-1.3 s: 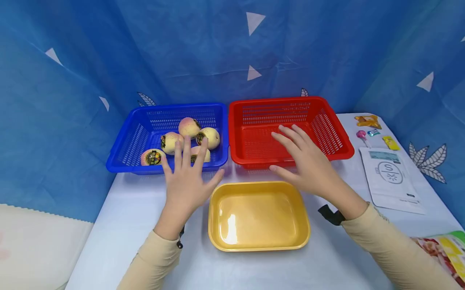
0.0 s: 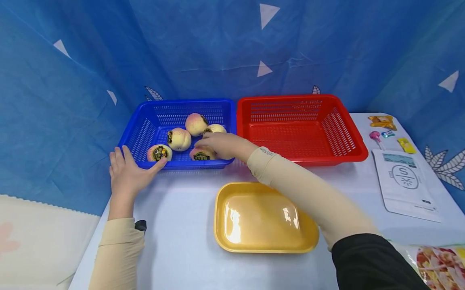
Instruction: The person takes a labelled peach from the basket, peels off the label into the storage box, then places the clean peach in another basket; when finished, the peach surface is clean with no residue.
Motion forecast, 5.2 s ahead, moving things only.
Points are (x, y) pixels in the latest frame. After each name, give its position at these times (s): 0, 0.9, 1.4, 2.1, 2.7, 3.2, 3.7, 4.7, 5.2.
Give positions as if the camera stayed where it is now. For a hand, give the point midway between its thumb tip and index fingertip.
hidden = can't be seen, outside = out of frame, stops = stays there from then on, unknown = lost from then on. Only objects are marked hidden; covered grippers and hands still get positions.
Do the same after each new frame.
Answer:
pink and yellow peach: (203, 153) (204, 146) (213, 140) (252, 148) (279, 166) (285, 169) (283, 171) (282, 176) (282, 177)
round black and gold label: (202, 156) (201, 149) (209, 141) (248, 148) (275, 168) (281, 170) (279, 173) (277, 178) (276, 180)
right hand: (200, 152) (200, 148) (208, 142) (248, 149) (276, 169) (281, 172) (281, 174) (278, 179) (278, 179)

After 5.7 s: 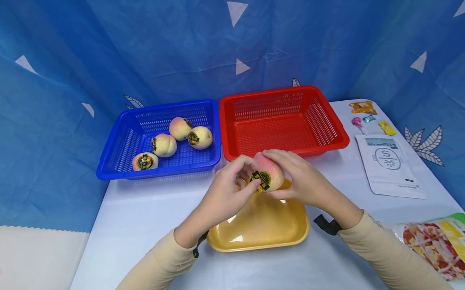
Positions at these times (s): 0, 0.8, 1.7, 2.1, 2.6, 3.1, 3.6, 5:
pink and yellow peach: (267, 172) (284, 170) (297, 172) (298, 173) (300, 171) (306, 158) (309, 135) (300, 128)
round black and gold label: (260, 180) (254, 205) (276, 215) (276, 218) (276, 219) (268, 206) stops
yellow plastic storage box: (257, 215) (257, 215) (257, 215) (257, 215) (257, 215) (257, 215) (257, 214) (258, 199)
left hand: (258, 179) (253, 203) (273, 215) (272, 218) (269, 215) (224, 216) (219, 225) (222, 208)
right hand: (265, 176) (283, 174) (295, 174) (297, 175) (299, 174) (306, 160) (308, 135) (299, 126)

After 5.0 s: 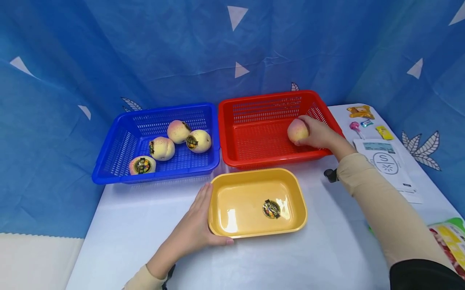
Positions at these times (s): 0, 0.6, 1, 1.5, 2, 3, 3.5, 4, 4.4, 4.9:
pink and yellow peach: (199, 141) (199, 141) (199, 141) (199, 141) (197, 141) (197, 150) (194, 149) (196, 137) (221, 138) (239, 147)
round black and gold label: (192, 142) (192, 142) (192, 142) (192, 142) (191, 142) (190, 152) (186, 152) (187, 141) (213, 140) (233, 149)
left hand: (221, 212) (203, 199) (155, 172) (124, 166) unknown
right hand: (298, 129) (293, 125) (259, 123) (210, 135) (190, 142) (190, 148) (187, 150) (189, 139) (216, 139) (235, 148)

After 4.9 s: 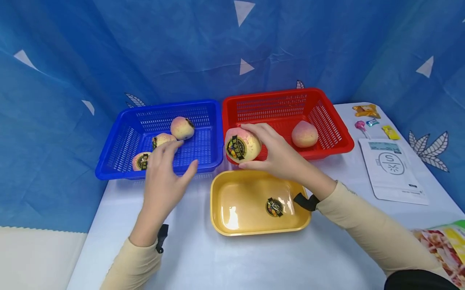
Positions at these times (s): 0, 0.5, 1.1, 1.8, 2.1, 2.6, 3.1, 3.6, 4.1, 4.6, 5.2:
pink and yellow peach: (243, 145) (246, 146) (249, 147) (250, 149) (252, 149) (258, 150) (288, 144) (299, 147) (302, 144) (318, 123) (294, 116)
round black and gold label: (236, 147) (239, 149) (242, 151) (244, 153) (245, 153) (250, 155) (257, 181) (267, 210) stops
left hand: (187, 153) (236, 151) (237, 152) (237, 154) (238, 155) (243, 157) (252, 180) (264, 211) (263, 211) (247, 207) (225, 209)
right hand: (239, 146) (242, 148) (245, 149) (246, 151) (249, 151) (254, 152) (285, 146) (295, 149) (299, 145) (318, 123) (293, 114)

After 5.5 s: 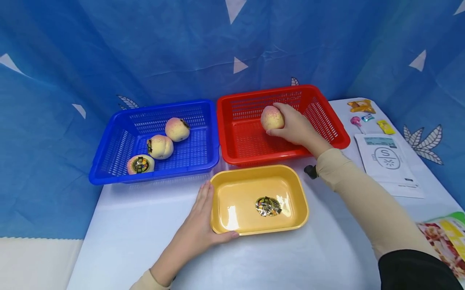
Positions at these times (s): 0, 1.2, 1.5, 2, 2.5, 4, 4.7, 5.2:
left hand: (224, 210) (224, 203) (199, 184) (132, 166) (117, 167) (116, 170) unknown
right hand: (271, 116) (263, 118) (246, 120) (200, 135) (163, 151) (143, 166) stops

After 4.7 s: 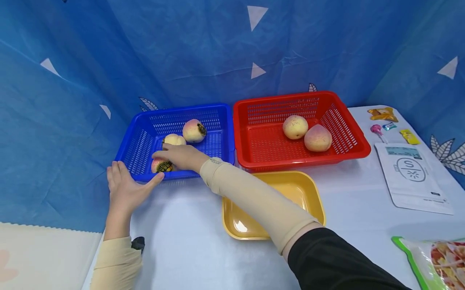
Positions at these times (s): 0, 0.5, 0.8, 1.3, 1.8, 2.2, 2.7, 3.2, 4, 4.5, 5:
pink and yellow peach: (163, 164) (167, 163) (169, 160) (180, 146) (207, 146) (232, 145) (242, 146) (246, 146) (252, 147) (263, 148) (291, 139)
round black and gold label: (165, 168) (165, 167) (166, 164) (177, 149) (207, 145) (235, 144) (242, 150) (244, 151) (249, 154) (257, 164) (276, 212)
right hand: (160, 166) (160, 165) (163, 162) (175, 149) (204, 146) (231, 144) (242, 147) (246, 147) (252, 149) (263, 150) (288, 141)

